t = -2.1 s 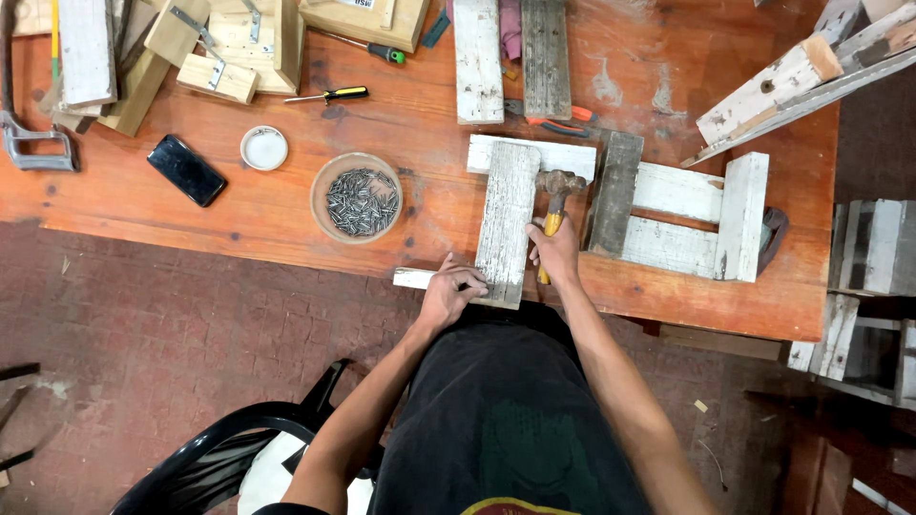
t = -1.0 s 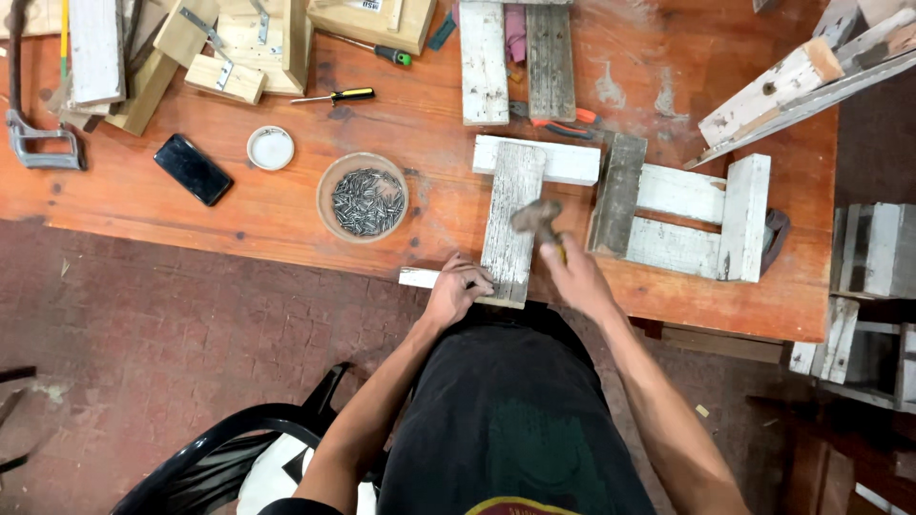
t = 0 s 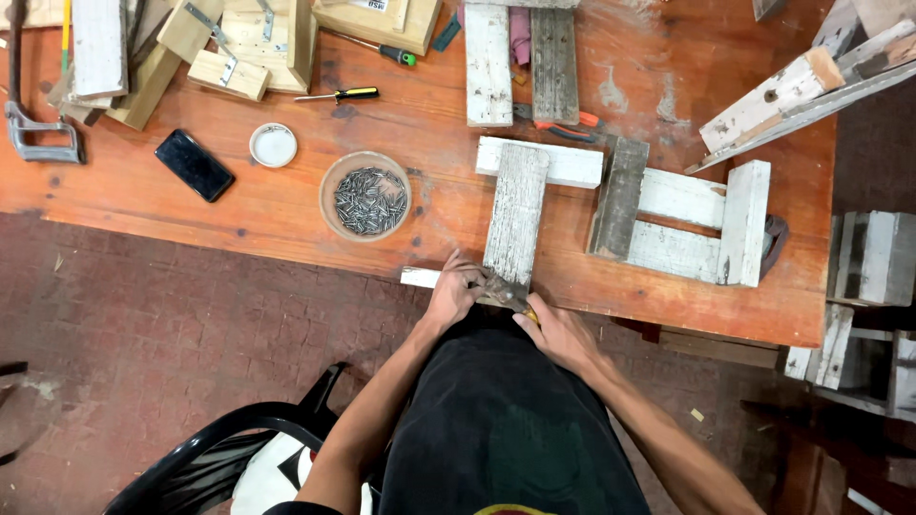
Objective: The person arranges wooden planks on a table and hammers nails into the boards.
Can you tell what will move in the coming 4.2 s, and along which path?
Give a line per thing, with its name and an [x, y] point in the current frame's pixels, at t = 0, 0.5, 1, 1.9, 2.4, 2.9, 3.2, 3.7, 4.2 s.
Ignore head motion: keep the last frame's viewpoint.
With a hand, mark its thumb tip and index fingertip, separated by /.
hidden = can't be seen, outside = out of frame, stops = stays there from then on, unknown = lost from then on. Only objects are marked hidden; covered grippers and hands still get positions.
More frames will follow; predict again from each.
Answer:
left hand: [491, 291]/[487, 289] [489, 289]/[488, 288] [489, 286]/[484, 286] [493, 289]/[485, 288] [492, 289]/[484, 288] [493, 290]/[486, 286] [497, 298]/[494, 291] [497, 314]/[496, 254] [492, 302]/[496, 255]

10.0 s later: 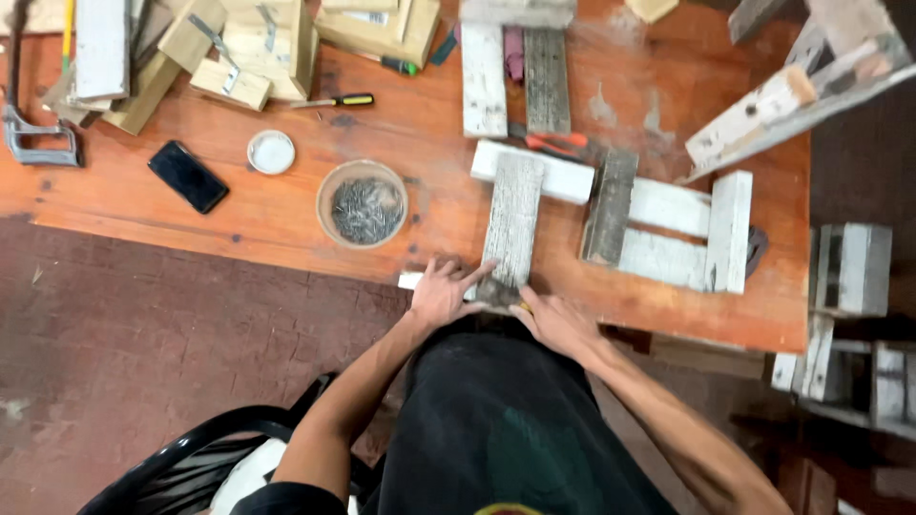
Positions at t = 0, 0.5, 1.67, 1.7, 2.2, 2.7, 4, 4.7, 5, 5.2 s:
hammer with yellow handle: [517, 303] [515, 310] [569, 249] [569, 249] [559, 249] stops
small metal nail: hidden hidden hidden hidden hidden hidden hidden [494, 240] [515, 266] [525, 277]
left hand: [487, 306]/[493, 260] [485, 307]/[497, 262] [490, 294]/[480, 269] [489, 294]/[480, 268] [489, 292]/[480, 273] [456, 239]/[460, 233] [383, 211]/[370, 210] [494, 247]/[498, 241] [517, 261]/[517, 254] [530, 275]/[527, 267]
right hand: [514, 312]/[522, 299] [512, 319]/[520, 306] [569, 269]/[581, 254] [568, 269]/[581, 252] [553, 267]/[570, 252] [556, 242]/[569, 234] [395, 209]/[391, 202] [496, 231]/[492, 229] [516, 267]/[513, 261] [520, 279]/[521, 273]

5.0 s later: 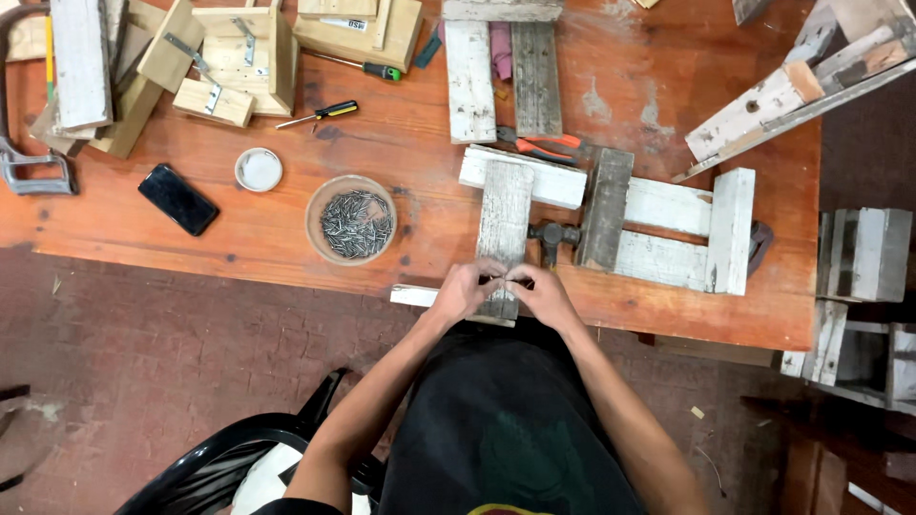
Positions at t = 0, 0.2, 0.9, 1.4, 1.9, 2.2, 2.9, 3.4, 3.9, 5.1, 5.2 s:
hammer with yellow handle: [550, 257] [550, 257] [550, 261] [559, 257] [556, 312] [548, 321] [549, 321] [543, 322] [541, 325] [554, 315] [550, 317]
small metal nail: [504, 282] [514, 293] [512, 307] hidden hidden hidden hidden hidden hidden hidden hidden
left hand: [505, 278]/[505, 270] [518, 292]/[516, 283] [515, 306]/[519, 302] [513, 311]/[516, 308] stops
right hand: [504, 283]/[503, 276] [510, 294]/[511, 286] [538, 271]/[561, 254] [550, 260]/[564, 253] [549, 311]/[550, 304] [539, 328]/[539, 316] [542, 327]/[539, 307] [533, 333]/[535, 317] [533, 332]/[538, 324] [546, 324]/[551, 313] [547, 328]/[545, 312]

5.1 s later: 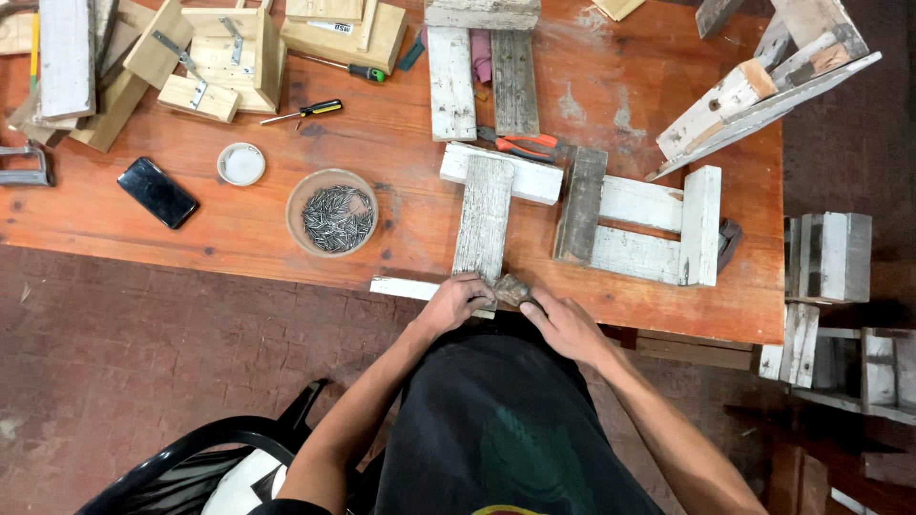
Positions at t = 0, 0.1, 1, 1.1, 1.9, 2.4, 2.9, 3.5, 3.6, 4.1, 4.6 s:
left hand: [490, 300]/[490, 298] [489, 299]/[487, 297] [487, 297]/[485, 295] [489, 299]/[483, 295] [494, 304]/[489, 299] [492, 299]/[485, 298] [491, 311]/[490, 294] [481, 322]/[491, 262] stops

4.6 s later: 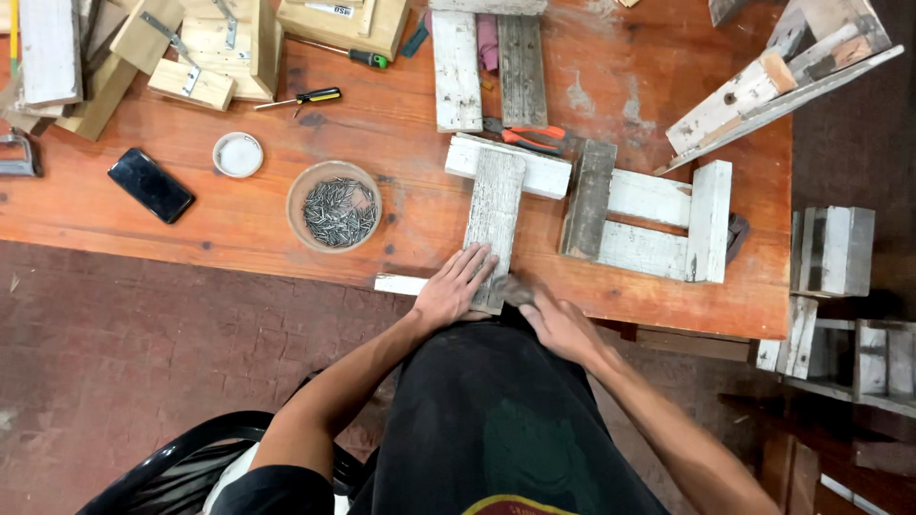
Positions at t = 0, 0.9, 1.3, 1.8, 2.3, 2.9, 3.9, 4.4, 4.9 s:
hammer with yellow handle: [527, 300] [517, 301] [533, 287] [529, 293] [544, 247] [529, 243] [524, 284] [537, 276] [533, 268]
right hand: [519, 310]/[528, 287] [513, 302]/[518, 292] [526, 288]/[529, 289] [520, 296]/[526, 283] [526, 236]/[531, 232] [514, 234]/[519, 230] [512, 278]/[520, 276] [523, 265]/[534, 285] [519, 256]/[531, 276]

